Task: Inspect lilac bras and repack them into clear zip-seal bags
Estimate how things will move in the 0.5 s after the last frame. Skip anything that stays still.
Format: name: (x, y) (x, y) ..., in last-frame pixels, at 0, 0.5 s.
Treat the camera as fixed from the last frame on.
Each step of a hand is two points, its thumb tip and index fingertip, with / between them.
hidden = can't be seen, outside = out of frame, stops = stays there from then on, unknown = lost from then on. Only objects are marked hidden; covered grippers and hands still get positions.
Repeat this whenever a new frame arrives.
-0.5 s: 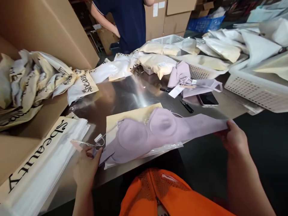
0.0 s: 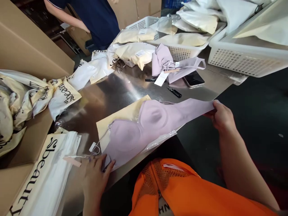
left hand: (111, 160)/(107, 156) (59, 181)/(47, 182)
right hand: (214, 101)/(208, 102) (211, 102)/(218, 101)

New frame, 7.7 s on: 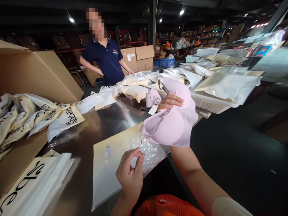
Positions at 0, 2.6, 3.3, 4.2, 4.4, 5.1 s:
clear zip bag with beauty lettering: hidden hidden (114, 131) (140, 130) (139, 130) (138, 134)

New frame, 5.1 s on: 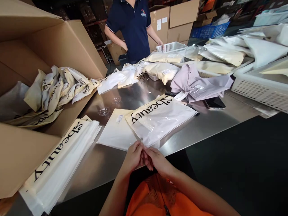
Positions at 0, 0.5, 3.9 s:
clear zip bag with beauty lettering: (160, 119) (149, 132) outside
left hand: (145, 143)/(144, 150) (116, 154)/(117, 160) (70, 189)/(73, 180)
right hand: (142, 147)/(144, 159) (189, 128)/(192, 136) (146, 133)/(144, 124)

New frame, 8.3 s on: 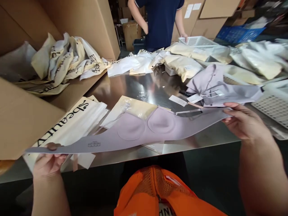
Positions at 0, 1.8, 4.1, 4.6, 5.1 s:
lilac bra with tags: (146, 129) (223, 89) hidden (173, 156) (170, 137)
clear zip bag with cream edge and small label: (133, 114) (141, 121) (162, 126) (161, 123) (161, 119)
left hand: (63, 148)/(58, 150) (128, 140)/(132, 133) (172, 147)/(175, 138) (151, 145)/(156, 131) (161, 133)/(161, 120)
right hand: (223, 112)/(226, 104) (201, 75)/(181, 87) unknown

